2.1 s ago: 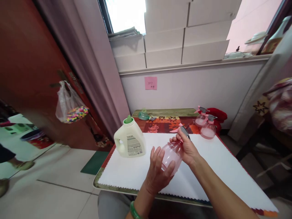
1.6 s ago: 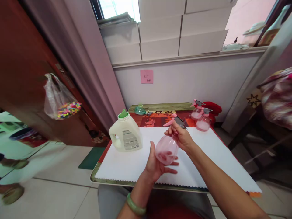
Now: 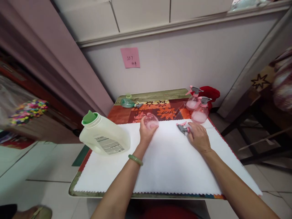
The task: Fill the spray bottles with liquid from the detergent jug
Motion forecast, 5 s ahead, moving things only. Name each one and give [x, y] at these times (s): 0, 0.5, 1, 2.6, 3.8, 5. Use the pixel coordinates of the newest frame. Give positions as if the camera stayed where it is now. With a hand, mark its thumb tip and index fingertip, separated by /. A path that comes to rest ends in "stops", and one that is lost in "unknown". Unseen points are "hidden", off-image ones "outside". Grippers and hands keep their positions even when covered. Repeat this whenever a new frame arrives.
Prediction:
white detergent jug with green spout: [105, 136] [105, 136] [105, 136] [120, 132] [103, 139] [101, 134]
left hand: [157, 126]/[147, 117] [158, 127]/[149, 117] [80, 163]/[43, 160] [99, 141]/[104, 137] [103, 156]/[95, 147] [100, 148]/[89, 142]
right hand: [191, 132]/[188, 123] [190, 130]/[190, 123] [192, 131]/[197, 123] [125, 138]/[130, 125] [129, 125]/[136, 121] [133, 120]/[136, 118]

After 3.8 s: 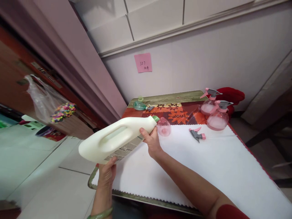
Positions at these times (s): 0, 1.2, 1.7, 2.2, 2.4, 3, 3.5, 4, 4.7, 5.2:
white detergent jug with green spout: [118, 139] [117, 134] [116, 132] [116, 131] [116, 131] [115, 130] stops
left hand: [117, 155]/[111, 146] [115, 148]/[106, 141] [115, 145]/[108, 140] [116, 144]/[107, 138] [115, 144]/[107, 138] stops
right hand: [141, 128]/[148, 124] [144, 124]/[148, 120] [146, 122]/[148, 119] [146, 121]/[148, 118] [146, 121]/[148, 118] stops

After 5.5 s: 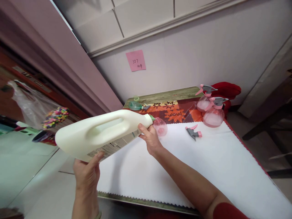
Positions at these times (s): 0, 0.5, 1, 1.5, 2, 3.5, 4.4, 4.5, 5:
left hand: [104, 150]/[96, 145] [104, 149]/[95, 144] [104, 149]/[95, 142] [103, 149]/[94, 142] [102, 150]/[92, 143] [102, 152]/[92, 145] stops

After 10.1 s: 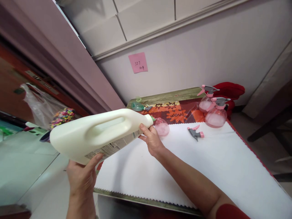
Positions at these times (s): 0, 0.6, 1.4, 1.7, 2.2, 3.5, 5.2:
white detergent jug with green spout: [102, 136] [102, 136] [103, 134] [103, 134] [103, 134] [129, 129] [118, 129]
left hand: [104, 151]/[91, 142] [104, 151]/[92, 144] [104, 150]/[92, 141] [105, 148]/[95, 141] [106, 148]/[95, 142] [119, 156]/[125, 150] [170, 132]/[157, 122]
right hand: [141, 123]/[140, 121] [140, 123]/[140, 122] [141, 123]/[141, 121] [141, 122]/[142, 120] [142, 122]/[142, 121] [118, 145]/[130, 129] [201, 136]/[196, 135]

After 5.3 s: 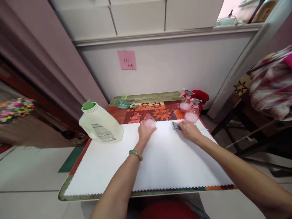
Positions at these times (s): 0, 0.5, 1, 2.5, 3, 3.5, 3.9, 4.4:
pink translucent spray bottle body: [149, 122] [149, 138] [139, 143] [130, 165] [130, 167] [131, 165] [125, 169] [130, 158]
grey and pink trigger spray head: [177, 127] [182, 65] [149, 86] [134, 113] [139, 117] [140, 117] [140, 118] [146, 119]
left hand: [156, 128]/[146, 121] [155, 149]/[140, 135] [143, 155]/[130, 139] [115, 155]/[144, 165] [117, 155]/[145, 164] [111, 164]/[130, 154] [146, 192]/[103, 174] [111, 158]/[138, 159]
right hand: [182, 129]/[178, 128] [179, 76]/[178, 79] [142, 99]/[148, 96] [122, 121]/[133, 138] [127, 128]/[135, 141] [128, 125]/[137, 139] [126, 122]/[133, 136] [132, 128]/[137, 141]

